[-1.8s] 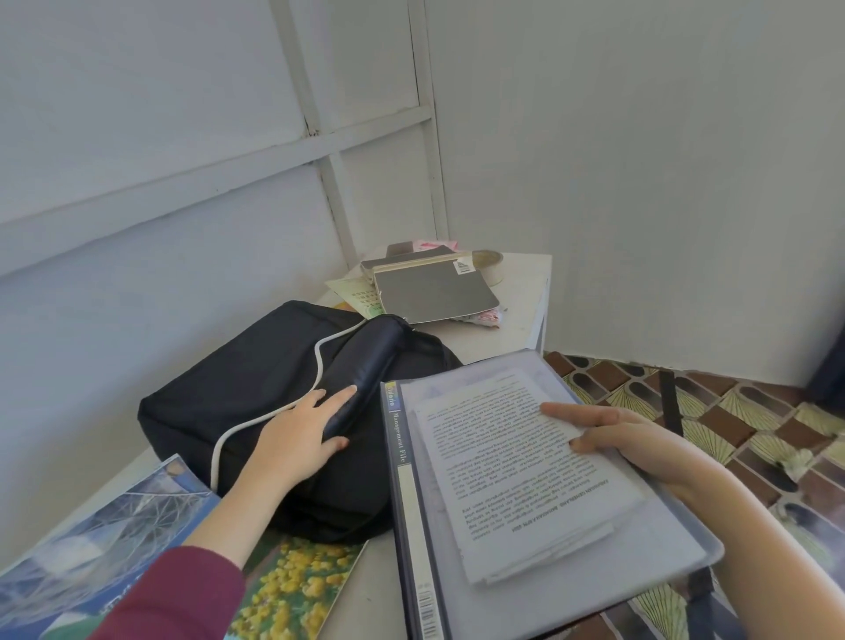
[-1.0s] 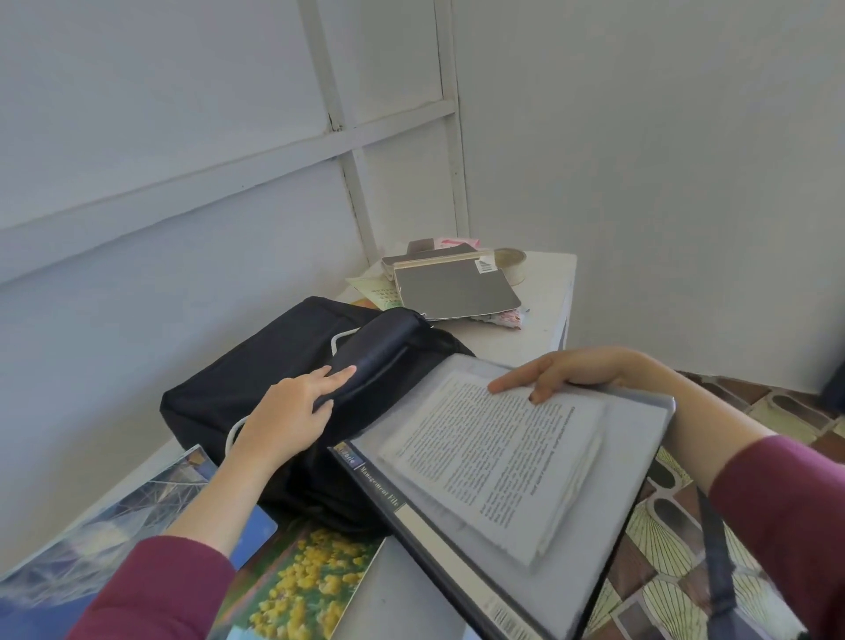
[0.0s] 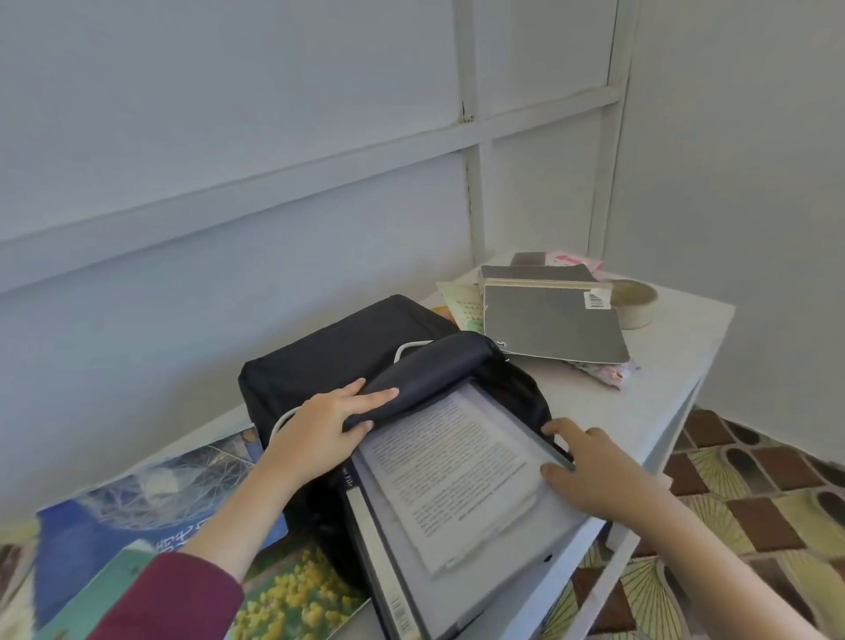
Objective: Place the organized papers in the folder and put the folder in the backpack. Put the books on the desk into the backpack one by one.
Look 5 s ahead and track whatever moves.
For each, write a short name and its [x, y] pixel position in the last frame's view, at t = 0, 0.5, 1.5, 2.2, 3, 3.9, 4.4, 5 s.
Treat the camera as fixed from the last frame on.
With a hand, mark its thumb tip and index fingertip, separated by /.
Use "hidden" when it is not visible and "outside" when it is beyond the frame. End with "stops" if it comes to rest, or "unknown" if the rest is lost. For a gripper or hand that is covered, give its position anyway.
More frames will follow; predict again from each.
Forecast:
clear document folder with papers: [456, 495] [472, 478] [439, 427] [501, 418] stops
black backpack: [370, 402] [372, 403] [389, 441] [393, 436] [361, 419] [361, 419] [361, 419] [382, 434]
gray book: [548, 314] [548, 314] [548, 314] [548, 314] [551, 316] [593, 335] [573, 407] [567, 477]
left hand: [369, 420]/[396, 384] [367, 413]/[394, 378] [364, 408]/[397, 374] [408, 402]/[428, 390] [507, 310]/[511, 303] [510, 303]/[537, 292] [514, 383]/[532, 353] [425, 430]/[448, 403]
right hand: [536, 456]/[532, 422] [537, 454]/[507, 433] [486, 415]/[465, 390] [531, 382]/[520, 374] [596, 293]/[587, 293] [643, 291]/[631, 262] [648, 404]/[626, 360] [648, 468]/[610, 445]

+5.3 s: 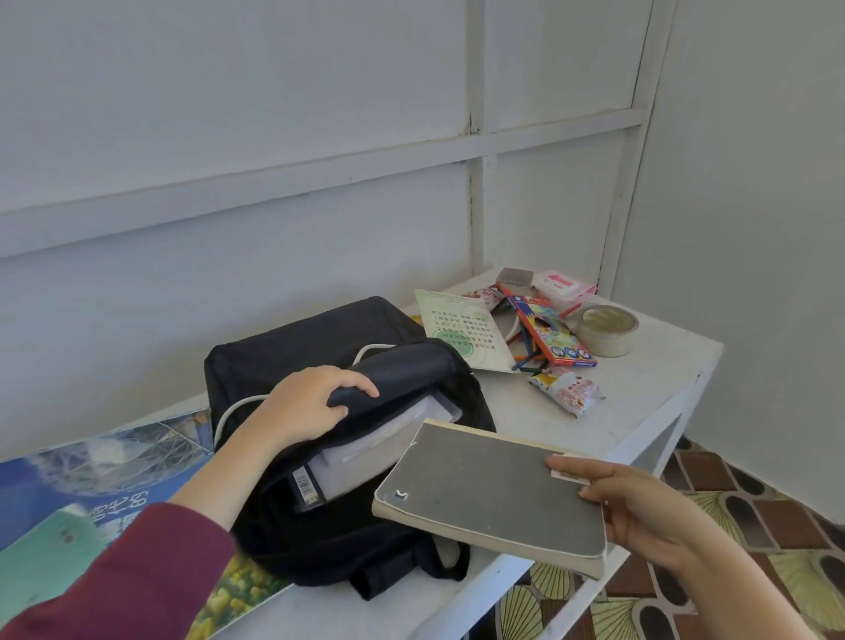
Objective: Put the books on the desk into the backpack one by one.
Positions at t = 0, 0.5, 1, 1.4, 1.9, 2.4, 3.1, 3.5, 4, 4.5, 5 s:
black backpack: [350, 435] [354, 443] [359, 445] [360, 447] [362, 450] [360, 439] stops
gray book: [495, 495] [436, 404] [407, 398] [401, 391] [379, 380] [381, 363] [399, 378] stops
pale green booklet with green circle: [463, 329] [463, 329] [463, 329] [463, 329] [463, 329] [463, 329] [463, 329] [464, 318] [490, 315] [491, 312] [447, 313]
left hand: [349, 404]/[382, 392] [336, 362]/[372, 347] [336, 369]/[370, 353] [336, 357]/[371, 339] [340, 346]/[368, 332] [330, 311]/[363, 310] [350, 383]/[367, 370] [355, 426]/[366, 383] [335, 397]/[353, 360] [324, 404]/[353, 370] [323, 368]/[347, 332]
right hand: [580, 502]/[543, 472] [506, 411]/[482, 387] [433, 414]/[439, 383] [413, 436]/[391, 401] [382, 398]/[375, 367] [370, 418]/[375, 382] [472, 351]/[471, 340] [481, 333]/[479, 334] [501, 337]/[507, 323] [497, 333]/[500, 324] [515, 363]/[484, 333]

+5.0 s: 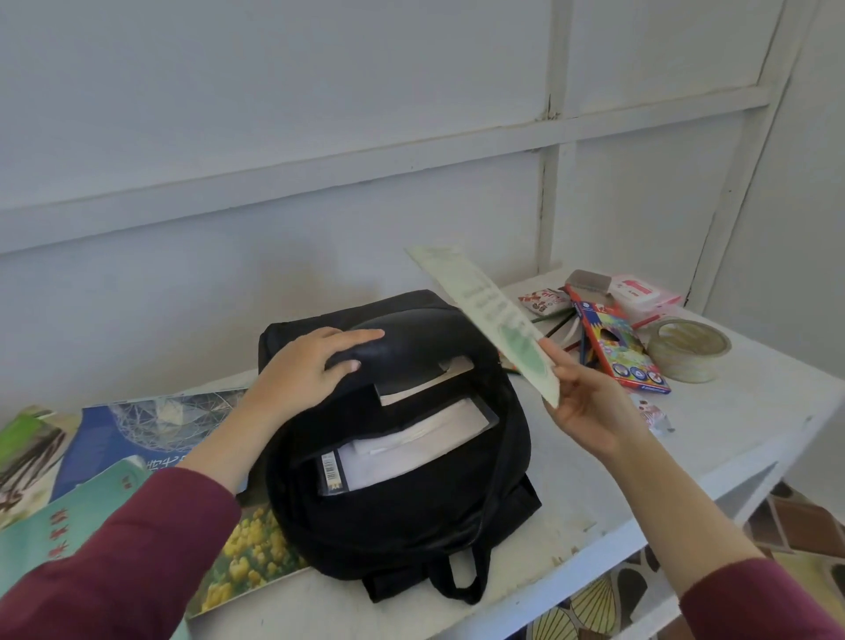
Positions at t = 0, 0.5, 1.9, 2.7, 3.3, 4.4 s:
pale green booklet with green circle: [488, 317] [466, 407] [418, 369] hidden hidden hidden
teal book with tree cover: [66, 528] [66, 528] [66, 528] [66, 528] outside outside
left hand: [358, 360]/[384, 326] [358, 344]/[385, 312] [356, 347]/[383, 314] [284, 454]/[298, 427] outside [10, 540]/[9, 496]
right hand: [558, 381]/[531, 341] [540, 412]/[521, 387] [398, 416]/[408, 374] [302, 497]/[294, 479] [129, 594]/[97, 609] [207, 488]/[178, 436]

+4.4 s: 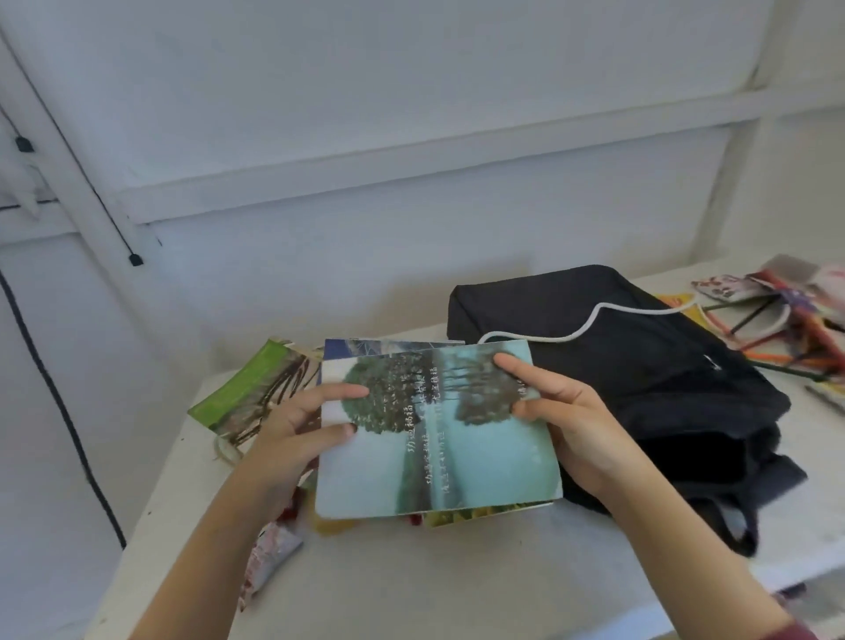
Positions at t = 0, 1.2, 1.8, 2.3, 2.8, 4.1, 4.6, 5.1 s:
black backpack: [627, 383] [607, 385] [595, 381] [615, 382] [651, 384] [690, 359] [651, 364] [651, 364]
teal book with tree cover: [436, 429] [841, 392] [793, 455] [772, 410] [689, 348] [657, 331] hidden hidden
blue book with astronaut cover: [383, 346] [383, 346] [383, 346] [383, 346] [383, 346] [383, 346] [383, 346] [404, 381]
left hand: [354, 430]/[367, 394] [631, 419]/[642, 366] [580, 350]/[633, 326] [604, 319]/[635, 281] [608, 304]/[645, 267] [600, 302]/[635, 265] [543, 341]/[549, 294] [354, 384]/[359, 377]
right hand: [510, 412]/[489, 364] outside outside/[835, 436] outside/[805, 385] [678, 380]/[685, 336] [647, 353]/[617, 339] [598, 409]/[585, 409] [454, 354]/[450, 356]

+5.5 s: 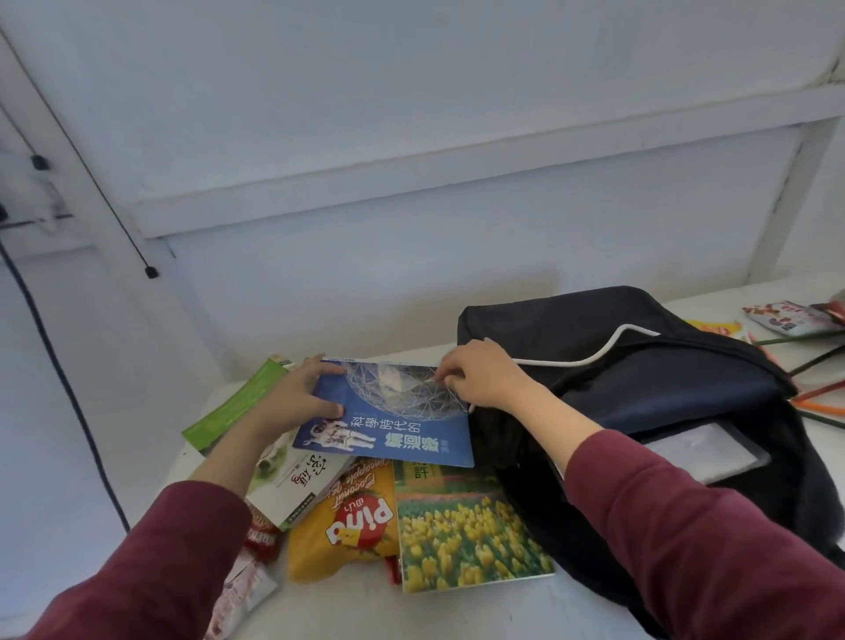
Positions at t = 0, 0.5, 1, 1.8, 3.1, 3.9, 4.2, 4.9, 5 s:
black backpack: [647, 422] [647, 422] [647, 422] [647, 422] [673, 450] [643, 440] [644, 434] [705, 428] [708, 428]
blue book with astronaut cover: [389, 412] [389, 361] [470, 371] [672, 370] outside [814, 548] [801, 538] [692, 410] [669, 409]
left hand: [345, 410]/[352, 376] [317, 325]/[324, 300] [406, 317]/[433, 290] [575, 312]/[607, 285] [645, 459]/[715, 421] [592, 363]/[662, 363] [622, 415]/[667, 362] [615, 351]/[668, 311] [614, 351]/[669, 313]
right hand: [445, 372]/[434, 380] [457, 322]/[442, 304] [578, 382]/[557, 341] [757, 412]/[752, 333] outside outside outside [723, 453]/[708, 397] [693, 446]/[686, 394]

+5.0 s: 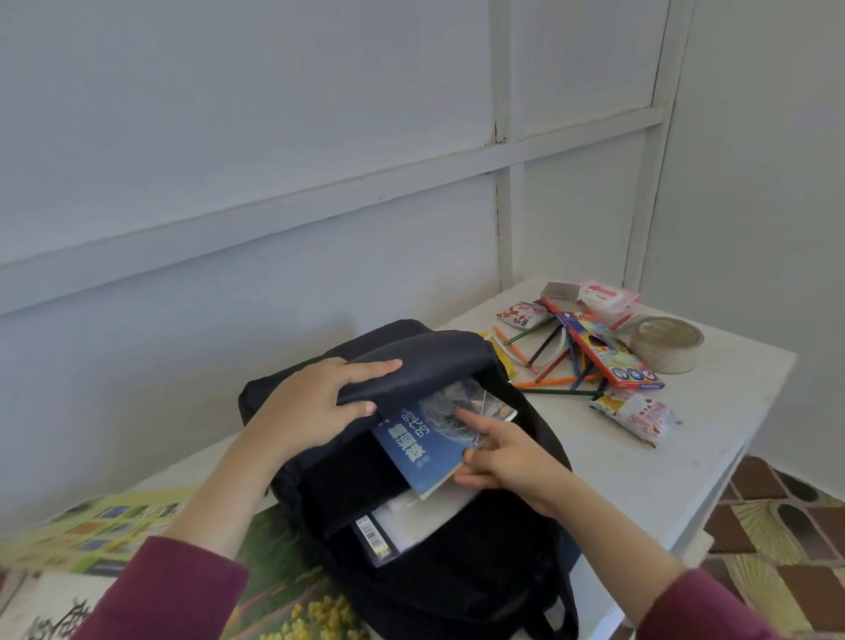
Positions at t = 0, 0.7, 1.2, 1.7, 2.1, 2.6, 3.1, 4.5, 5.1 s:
black backpack: [409, 475] [419, 453] [427, 463] [417, 504] [326, 580] [326, 580] [326, 580] [396, 501] [397, 493]
blue book with astronaut cover: [440, 431] [430, 409] [428, 410] [438, 420] hidden hidden hidden hidden hidden
tulip book with yellow back: [293, 594] [293, 594] [293, 594] [293, 594] outside [222, 616] [341, 554] [510, 462] [441, 414]
left hand: [378, 397]/[404, 352] [374, 395]/[403, 352] [374, 399]/[401, 353] [354, 449]/[349, 397] [208, 580]/[212, 540] outside/[129, 604] [232, 612]/[233, 563] [369, 408]/[403, 390] [366, 403]/[399, 379]
right hand: [464, 459]/[454, 410] [404, 464]/[405, 411] [401, 451]/[396, 403] [388, 507]/[397, 467] outside/[280, 638] outside [452, 546]/[407, 536] [597, 479]/[579, 448] [440, 441]/[468, 395]

